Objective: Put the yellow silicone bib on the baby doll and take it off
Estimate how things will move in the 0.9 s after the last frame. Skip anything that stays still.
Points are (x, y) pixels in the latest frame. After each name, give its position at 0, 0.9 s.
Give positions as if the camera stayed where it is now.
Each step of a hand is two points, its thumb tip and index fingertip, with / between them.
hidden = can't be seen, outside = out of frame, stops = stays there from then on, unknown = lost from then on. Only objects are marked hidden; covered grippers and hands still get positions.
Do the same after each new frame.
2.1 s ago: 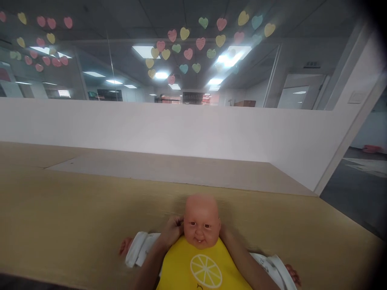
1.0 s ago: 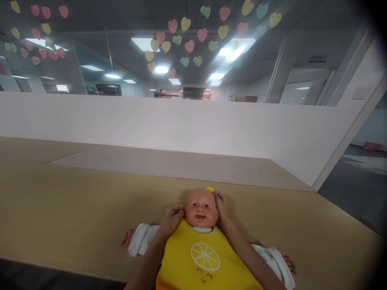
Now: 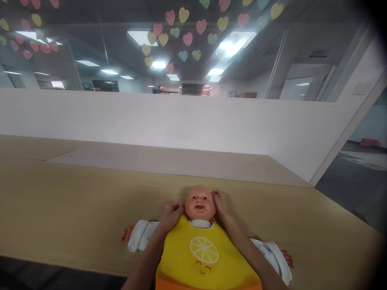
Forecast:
left hand: (183, 209)/(183, 213) (179, 201)/(181, 198)
right hand: (210, 188)/(210, 194) (229, 187)/(228, 186)

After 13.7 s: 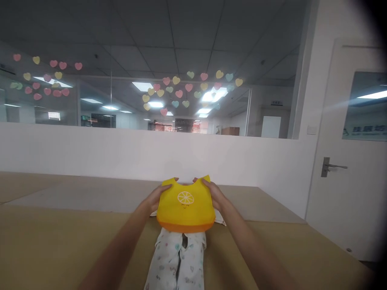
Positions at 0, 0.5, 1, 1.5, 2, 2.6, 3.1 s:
yellow silicone bib with orange pocket: (186, 205) (184, 210) (185, 209) (187, 209) (187, 214) (189, 218) (189, 220)
left hand: (172, 188)/(178, 180) (177, 192)/(176, 193) (176, 192)/(177, 194) (177, 194)/(181, 195) (174, 195)/(179, 197) (174, 198)/(179, 198) (177, 200)/(180, 197)
right hand: (201, 179)/(196, 180) (193, 188)/(193, 190) (195, 194)/(194, 196) (197, 192)/(193, 194) (198, 191)/(195, 192) (195, 197)/(192, 197) (194, 201)/(192, 195)

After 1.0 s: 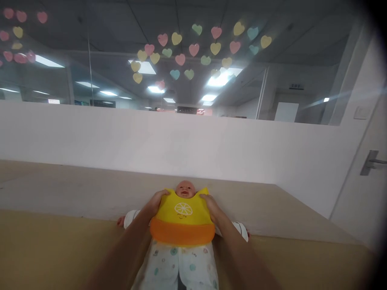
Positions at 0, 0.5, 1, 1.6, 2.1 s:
yellow silicone bib with orange pocket: (183, 218) (185, 217) (186, 227) (188, 232) (189, 235)
left hand: (171, 193)/(173, 196) (172, 195)/(178, 197) (167, 198)/(175, 200) (168, 202)/(175, 200) (171, 205)/(176, 200)
right hand: (198, 196)/(196, 199) (200, 194)/(195, 195) (202, 193)/(198, 193) (197, 200)/(194, 200) (196, 206)/(193, 197)

